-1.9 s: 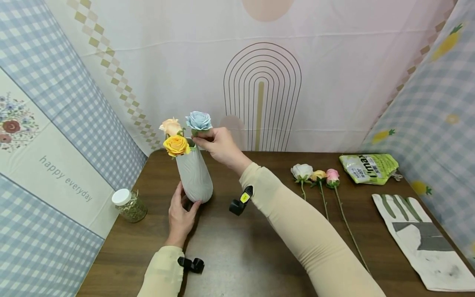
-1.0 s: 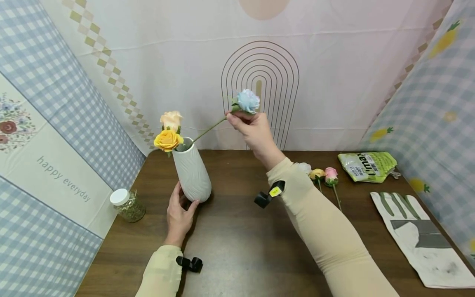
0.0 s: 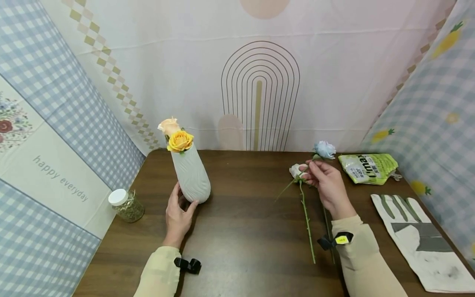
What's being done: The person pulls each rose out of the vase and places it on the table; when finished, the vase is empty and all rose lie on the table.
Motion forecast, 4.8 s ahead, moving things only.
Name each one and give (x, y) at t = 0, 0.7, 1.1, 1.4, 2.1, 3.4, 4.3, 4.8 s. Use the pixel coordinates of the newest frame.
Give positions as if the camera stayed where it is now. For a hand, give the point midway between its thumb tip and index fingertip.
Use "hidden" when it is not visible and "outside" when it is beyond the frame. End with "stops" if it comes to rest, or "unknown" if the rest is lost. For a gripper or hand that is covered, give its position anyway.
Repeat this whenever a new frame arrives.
light blue rose: (324, 150) (292, 159) (285, 161) (282, 164) (281, 171) stops
right hand: (308, 163) (298, 171) (290, 176) (283, 184) (283, 189) (282, 191) (212, 153) (187, 148)

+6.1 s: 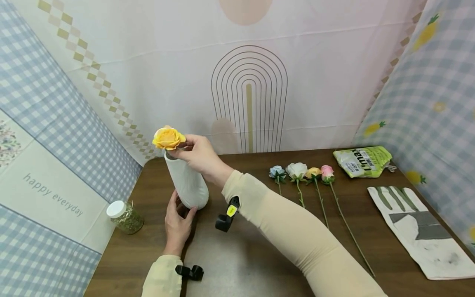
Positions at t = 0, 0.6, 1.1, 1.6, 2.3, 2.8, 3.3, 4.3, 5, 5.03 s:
yellow rose: (168, 139) (192, 124) (191, 132) (203, 118) (281, 112) (304, 143) (281, 151) (260, 162) (261, 169) (261, 169)
right hand: (171, 148) (183, 140) (185, 150) (193, 135) (257, 121) (283, 153) (277, 168) (265, 182) (266, 188) (266, 188)

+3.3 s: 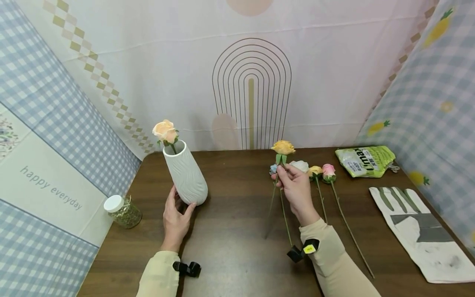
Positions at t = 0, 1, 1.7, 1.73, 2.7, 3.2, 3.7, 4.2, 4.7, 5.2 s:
yellow rose: (283, 148) (261, 160) (262, 167) (262, 167) (263, 171) stops
right hand: (278, 166) (265, 180) (266, 186) (266, 186) (267, 188) (268, 188) (268, 188) (269, 185) (264, 172) (219, 152)

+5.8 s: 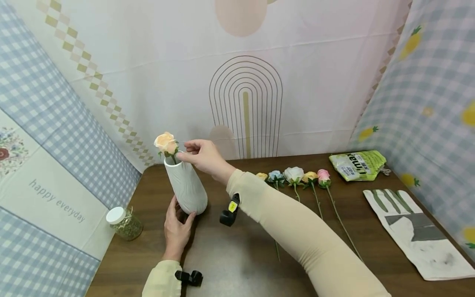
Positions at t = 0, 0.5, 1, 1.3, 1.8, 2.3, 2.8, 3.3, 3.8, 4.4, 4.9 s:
peach rose: (166, 144) (166, 143) (160, 145) (154, 147) (156, 147) (175, 122) (187, 130) (188, 128) (192, 118) (233, 106) (299, 106)
right hand: (182, 150) (172, 153) (169, 154) (167, 154) (165, 156) (179, 137) (184, 147) (186, 147) (186, 137) (217, 121) (279, 121)

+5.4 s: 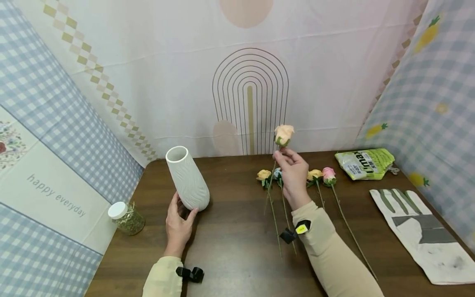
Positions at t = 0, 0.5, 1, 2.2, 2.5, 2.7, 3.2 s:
peach rose: (284, 135) (259, 148) (245, 161) (248, 175) stops
right hand: (279, 149) (258, 168) (250, 178) (251, 190) stops

